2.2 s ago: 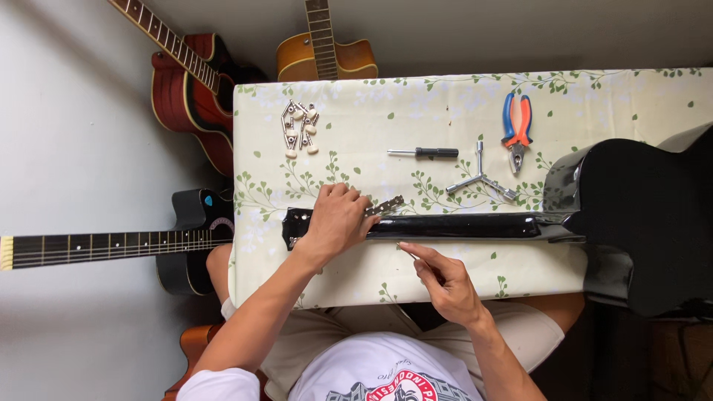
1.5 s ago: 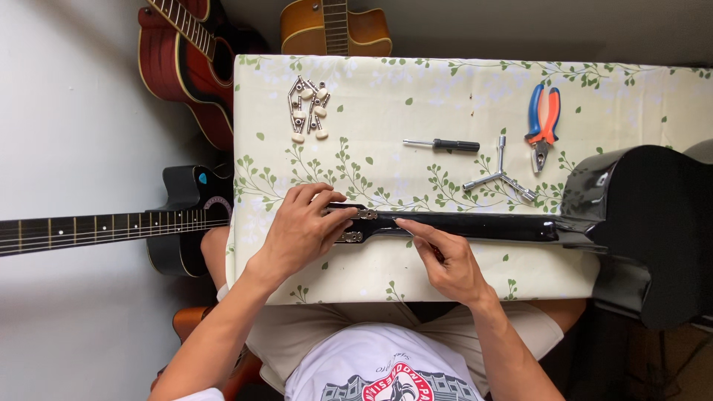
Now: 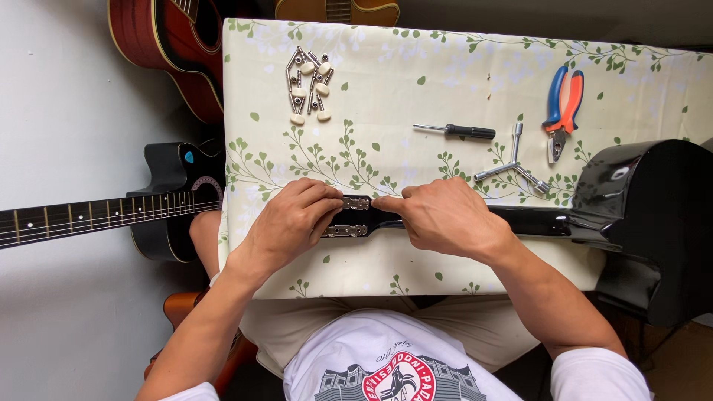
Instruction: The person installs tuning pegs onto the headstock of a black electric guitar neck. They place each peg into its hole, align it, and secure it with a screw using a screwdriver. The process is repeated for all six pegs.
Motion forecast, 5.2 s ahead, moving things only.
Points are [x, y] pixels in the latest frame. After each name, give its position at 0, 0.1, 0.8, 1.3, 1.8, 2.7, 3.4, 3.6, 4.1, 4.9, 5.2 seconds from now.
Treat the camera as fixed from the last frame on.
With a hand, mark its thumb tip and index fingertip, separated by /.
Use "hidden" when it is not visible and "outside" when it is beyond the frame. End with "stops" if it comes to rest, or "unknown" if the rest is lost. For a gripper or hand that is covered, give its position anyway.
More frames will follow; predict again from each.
small red-handled screwdriver: hidden hidden hidden hidden hidden [378, 214] [388, 228] [397, 218] [396, 209] [388, 212] [389, 213]
left hand: [337, 204]/[339, 206] [337, 204]/[339, 206] [337, 206]/[339, 207] [361, 205]/[357, 204] [364, 208]/[354, 207] [363, 210]/[361, 208] [360, 214]/[360, 205] [360, 215]/[362, 206] [363, 214]/[361, 207] stops
right hand: [411, 213]/[385, 210] [410, 214]/[383, 211] [397, 208]/[383, 202] [394, 207]/[395, 212] [388, 208]/[388, 208] [419, 213]/[393, 211] [391, 215]/[403, 216] [407, 217]/[407, 211] [409, 203]/[399, 208] [406, 205]/[393, 210] [407, 207]/[393, 211]

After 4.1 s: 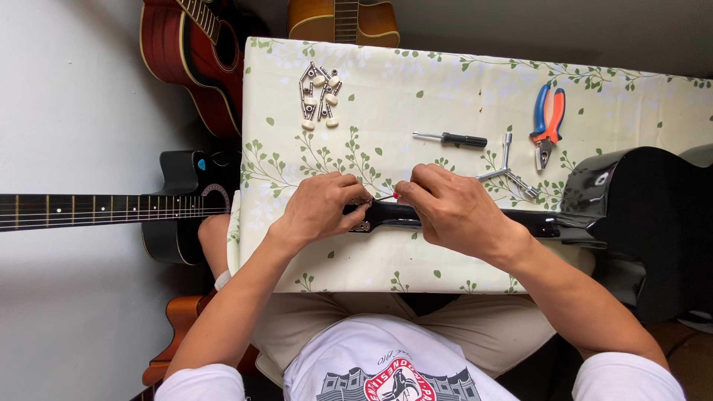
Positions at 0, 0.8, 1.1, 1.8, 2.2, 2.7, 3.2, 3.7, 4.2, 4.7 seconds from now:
small red-handled screwdriver: [397, 195] [389, 199] [390, 200] [389, 203] [394, 202] [392, 205] [385, 204] [395, 197] [395, 195] [468, 208]
left hand: [366, 207]/[364, 202] [368, 206]/[366, 205] [367, 206]/[367, 205] [365, 210]/[365, 201] [365, 209]/[365, 201] [364, 208]/[364, 202] [365, 207]/[364, 200] [364, 206]/[364, 201] [364, 206]/[365, 201] [372, 201]/[373, 187]
right hand: [408, 190]/[399, 194] [406, 193]/[394, 198] [406, 196]/[393, 199] [391, 213]/[400, 204] [399, 205]/[411, 203] [401, 204]/[410, 204] [405, 212]/[398, 219] [392, 203]/[406, 196] [394, 196]/[409, 196] [460, 212]/[467, 211]

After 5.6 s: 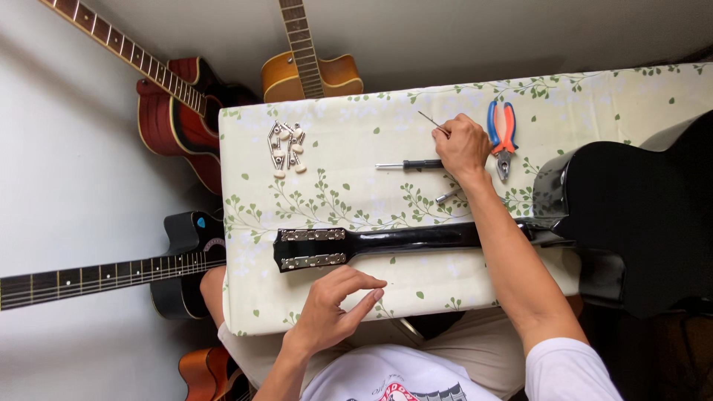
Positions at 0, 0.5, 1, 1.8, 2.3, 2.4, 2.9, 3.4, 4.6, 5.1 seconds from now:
metal tuning peg plate: [313, 235] [313, 235] [313, 235] [313, 235] [313, 235] [313, 235] [313, 235] [312, 235] [294, 238] [294, 238]
small red-handled screwdriver: [443, 130] [437, 119] [390, 294] hidden hidden hidden hidden hidden hidden hidden
left hand: [379, 292]/[383, 288] [364, 295]/[368, 291] [356, 281]/[364, 278] [324, 274]/[332, 273] [326, 273]/[330, 278] [326, 274]/[334, 276] [290, 245]/[282, 223] [288, 238]/[284, 228] [287, 242]/[279, 231] [284, 245]/[277, 233]
right hand: [437, 130]/[442, 139] [437, 120]/[437, 127] [362, 284]/[360, 279] [372, 292]/[341, 275] [366, 300]/[335, 273] [367, 299]/[335, 273] [365, 285]/[337, 264] [357, 277]/[332, 257] [315, 235]/[299, 239] [297, 236]/[291, 240]

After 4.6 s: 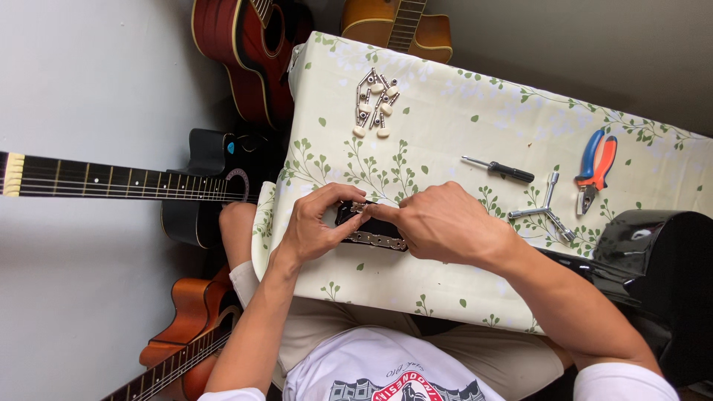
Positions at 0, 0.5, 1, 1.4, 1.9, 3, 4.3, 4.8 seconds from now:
left hand: [368, 215]/[365, 201] [363, 216]/[361, 202] [360, 215]/[360, 203] [361, 217]/[357, 211] [359, 215]/[356, 208] [349, 212]/[354, 208] stops
right hand: [410, 221]/[382, 216] [394, 217]/[374, 214] [391, 223]/[375, 215] [384, 218]/[379, 212] [395, 219]/[383, 208] [397, 222]/[377, 211] [391, 217]/[381, 213] [379, 219]/[383, 217]

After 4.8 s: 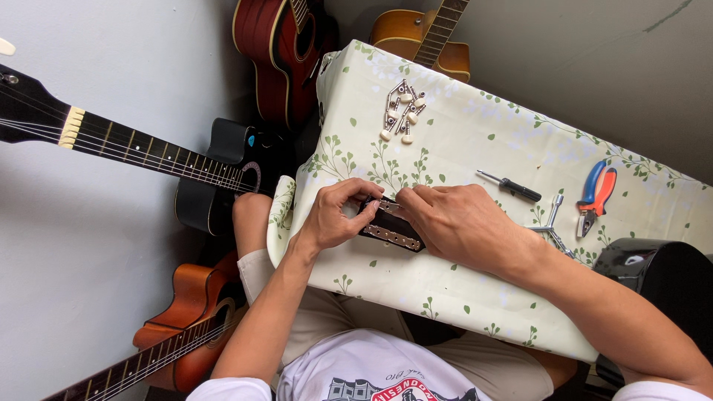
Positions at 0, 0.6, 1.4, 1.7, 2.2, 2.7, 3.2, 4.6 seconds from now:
metal tuning peg plate: [391, 208] [393, 209] [397, 210] [421, 213] stops
small red-handled screwdriver: hidden [408, 203] [412, 206] [503, 198] [555, 176] [563, 224] [493, 334] hidden
left hand: [376, 202]/[381, 197] [377, 203]/[382, 198] [377, 202]/[383, 197] [382, 201]/[388, 196] [381, 196]/[387, 189] [382, 233]/[382, 227] [459, 312]/[462, 316] [442, 275]/[444, 279]
right hand: [410, 211]/[412, 210] [411, 210]/[427, 205] [418, 218]/[424, 219] [497, 212]/[505, 192] [546, 171]/[545, 169] [544, 212]/[549, 206] [466, 323]/[471, 321] [469, 310]/[457, 282]

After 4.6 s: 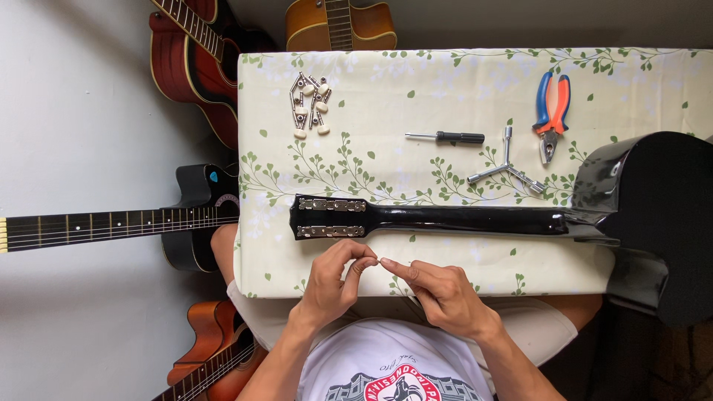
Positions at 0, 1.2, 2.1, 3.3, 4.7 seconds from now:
small red-handled screwdriver: hidden [401, 238] [404, 195] hidden hidden
left hand: [368, 258]/[370, 261] [322, 244]/[320, 245] [348, 238]/[347, 239] [341, 259]/[347, 266] [356, 257]/[356, 260]
right hand: [416, 282]/[385, 260] [399, 239]/[384, 233] [405, 215]/[404, 189] [411, 258]/[384, 241] [406, 270]/[365, 266]

